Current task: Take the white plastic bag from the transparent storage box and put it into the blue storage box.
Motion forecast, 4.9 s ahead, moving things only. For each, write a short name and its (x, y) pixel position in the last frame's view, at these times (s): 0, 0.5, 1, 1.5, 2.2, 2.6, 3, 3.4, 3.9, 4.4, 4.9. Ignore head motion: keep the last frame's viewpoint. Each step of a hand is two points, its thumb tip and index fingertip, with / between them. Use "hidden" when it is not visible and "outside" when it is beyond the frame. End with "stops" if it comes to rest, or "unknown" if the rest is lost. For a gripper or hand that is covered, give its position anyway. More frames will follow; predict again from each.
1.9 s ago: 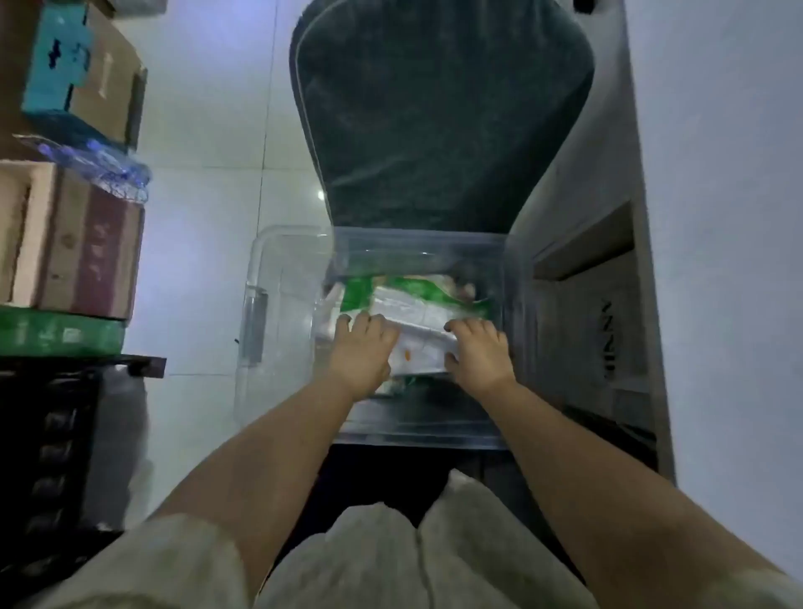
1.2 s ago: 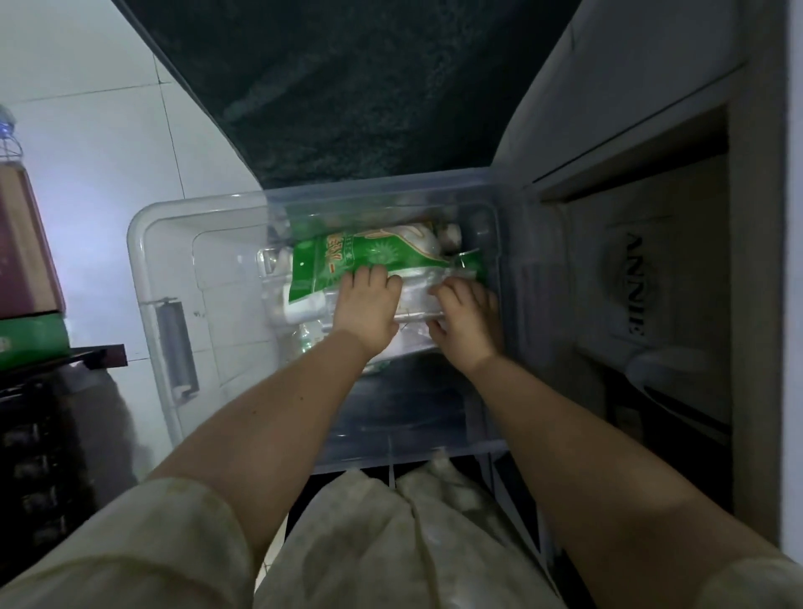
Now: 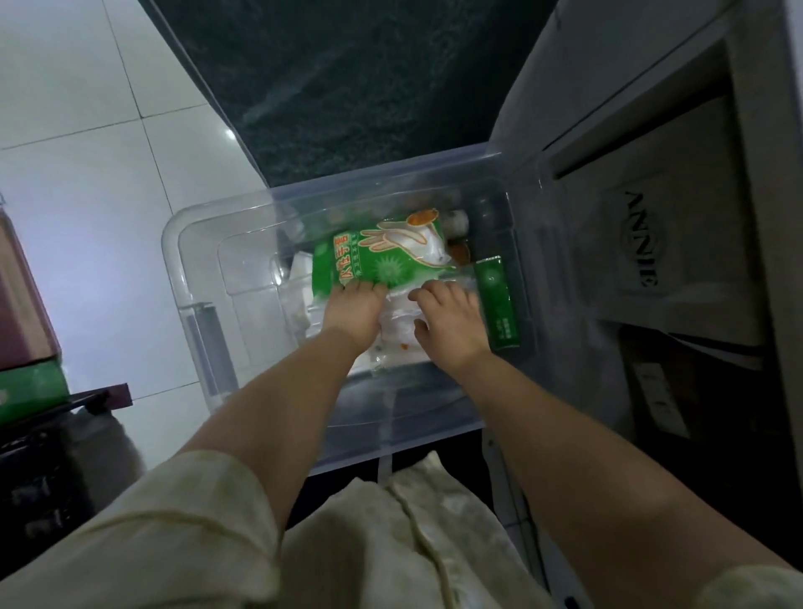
folded white plastic bags: (391, 311) (424, 340) outside outside outside outside outside outside outside outside outside
left hand: (372, 321)/(376, 291) (402, 349)/(425, 313) outside outside outside outside outside outside outside outside outside
right hand: (424, 323)/(416, 298) (506, 398)/(520, 362) outside outside outside outside outside outside outside outside outside

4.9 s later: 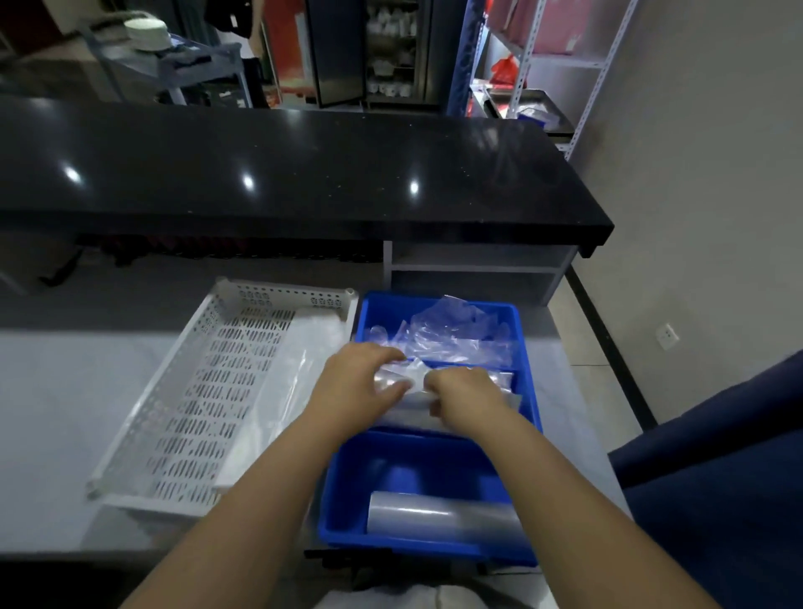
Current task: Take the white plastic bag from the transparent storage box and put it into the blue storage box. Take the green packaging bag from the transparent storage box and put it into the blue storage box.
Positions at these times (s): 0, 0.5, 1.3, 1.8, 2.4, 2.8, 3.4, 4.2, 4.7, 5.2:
left hand: (405, 383)/(401, 357) (377, 399)/(385, 372) outside outside outside outside outside outside outside outside
right hand: (437, 401)/(435, 398) (417, 386)/(406, 363) outside outside outside outside outside outside outside outside

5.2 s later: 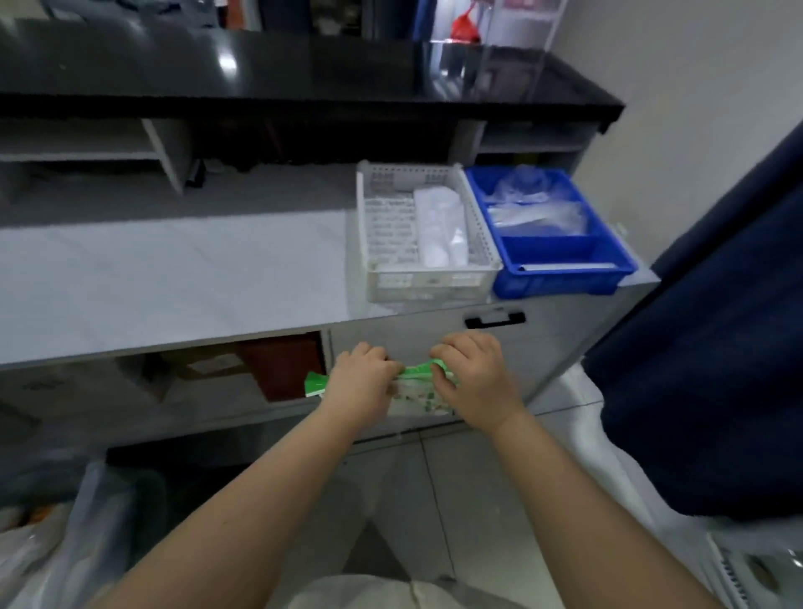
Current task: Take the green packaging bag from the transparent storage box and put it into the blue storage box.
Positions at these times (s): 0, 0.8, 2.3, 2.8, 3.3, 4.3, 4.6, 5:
green and white glove packaging: (395, 383) (600, 137) (523, 126) (536, 154) (518, 163) stops
crumpled clear plastic gloves: (523, 187) hidden (513, 181) (550, 177) (521, 167) (530, 179) (527, 169) (527, 169)
left hand: (395, 382)/(404, 361) (581, 131)/(581, 114) (515, 119)/(514, 106) (532, 151)/(527, 140) (511, 151)/(511, 140) (521, 183)/(510, 183) (505, 178)/(495, 169) (428, 221)/(412, 211)
right hand: (439, 364)/(439, 358) (647, 148)/(647, 143) (524, 189)/(512, 182) (561, 188)/(556, 180) (524, 190)/(514, 180) (539, 188)/(531, 181) (526, 174)/(514, 166) (444, 219)/(426, 211)

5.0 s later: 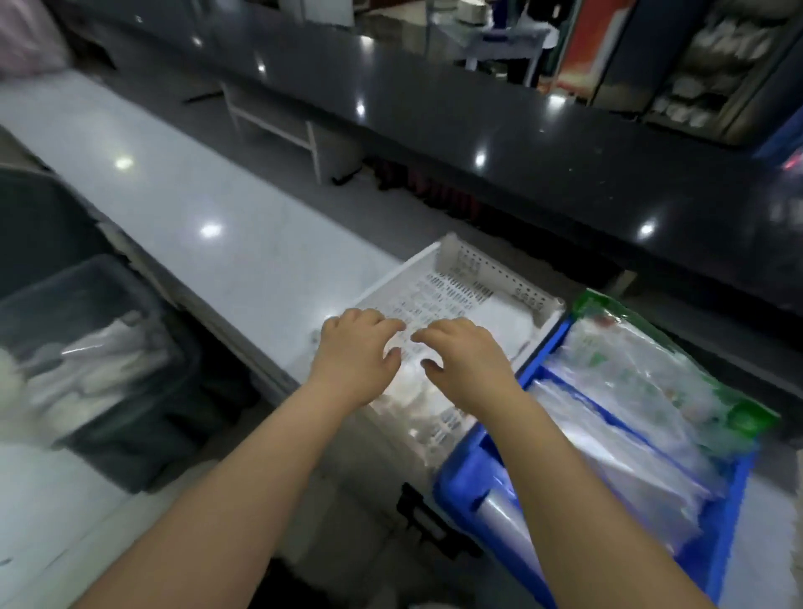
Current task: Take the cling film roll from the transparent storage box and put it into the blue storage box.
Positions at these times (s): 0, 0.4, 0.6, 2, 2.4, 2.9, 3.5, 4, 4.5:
labelled cling film roll: hidden hidden hidden (105, 338) (79, 318) outside (38, 282) (225, 432) outside
cling film roll with brown bear label: hidden hidden hidden (128, 367) (102, 353) outside (4, 327) (139, 465) (354, 501)
left hand: (398, 346)/(402, 322) (76, 334)/(83, 309) outside (111, 383)/(120, 365) (86, 367)/(91, 354) outside (7, 349)/(27, 320) (151, 450)/(180, 429) (338, 469)/(367, 436)
right hand: (424, 358)/(413, 333) (141, 326)/(131, 316) (28, 334)/(15, 321) (121, 346)/(113, 338) (100, 324)/(87, 315) (24, 276)/(3, 261) (52, 300)/(51, 264) (216, 469)/(233, 413) outside

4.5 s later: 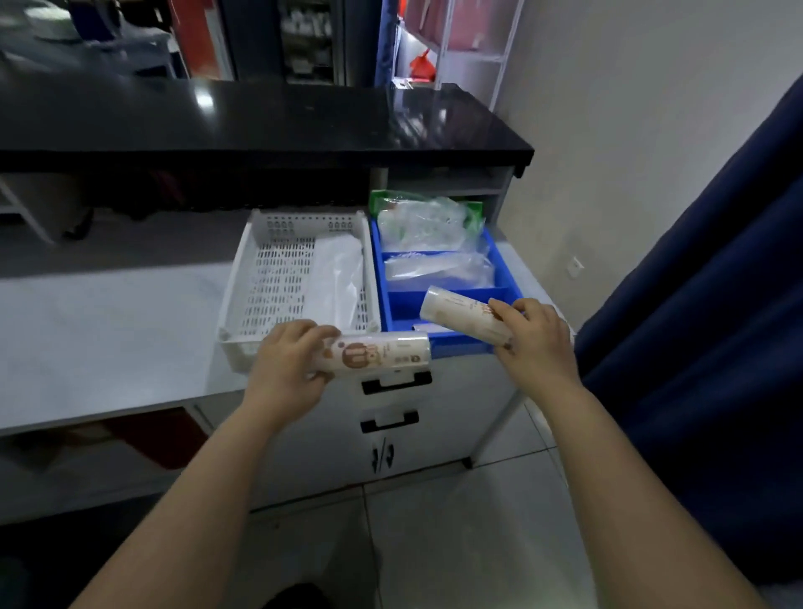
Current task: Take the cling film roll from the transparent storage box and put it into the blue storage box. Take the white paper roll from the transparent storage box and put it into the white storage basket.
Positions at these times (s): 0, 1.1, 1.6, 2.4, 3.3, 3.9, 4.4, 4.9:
labelled cling film roll: (483, 320) (459, 297) (473, 293) (473, 293) hidden hidden hidden hidden
cling film roll with brown bear label: (364, 353) (428, 246) (423, 246) (477, 303) (504, 318) hidden hidden hidden
plain unwrapped cling film roll: (435, 328) (435, 328) (461, 309) (511, 257) (469, 298) hidden hidden hidden
left hand: (330, 375)/(333, 334) (398, 272)/(401, 241) (387, 277)/(390, 245) (454, 323)/(452, 292) (369, 331)/(370, 314) outside outside outside
right hand: (500, 345)/(495, 304) (449, 323)/(444, 312) (460, 322)/(453, 306) (498, 268)/(497, 245) (420, 313)/(410, 291) outside outside outside

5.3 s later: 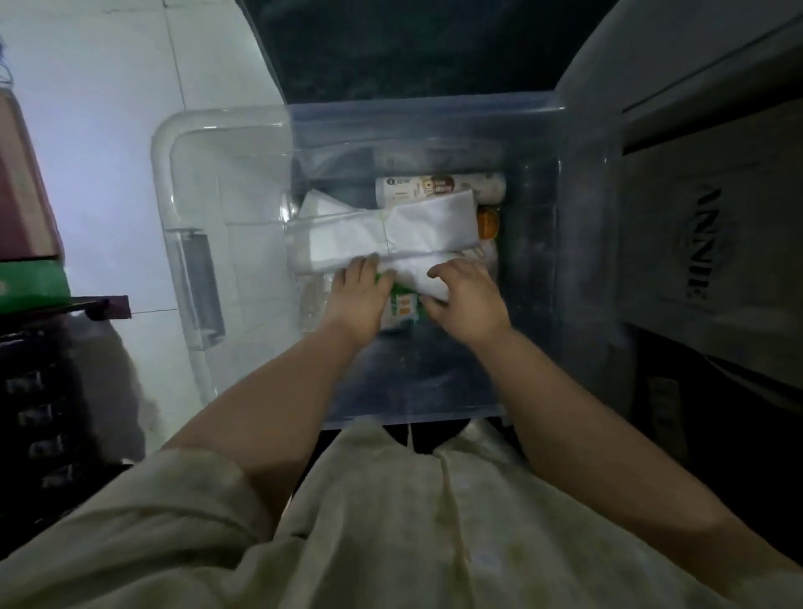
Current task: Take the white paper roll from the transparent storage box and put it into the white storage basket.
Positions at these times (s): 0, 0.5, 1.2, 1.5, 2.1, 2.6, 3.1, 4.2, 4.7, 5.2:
long white paper bundle: (386, 232) (383, 228) (377, 241) (378, 243) (386, 249) (382, 250) (363, 240) hidden outside outside
left hand: (367, 312)/(385, 271) (361, 253)/(381, 221) (358, 259)/(382, 253) (370, 278)/(389, 245) (389, 263)/(402, 231) (370, 283)/(381, 246) (362, 265)/(365, 215) unknown
right hand: (426, 299)/(433, 276) (430, 263)/(435, 243) (429, 267)/(429, 251) (430, 265)/(427, 250) (449, 257)/(445, 239) (443, 266)/(436, 250) (455, 290)/(443, 270) outside outside outside

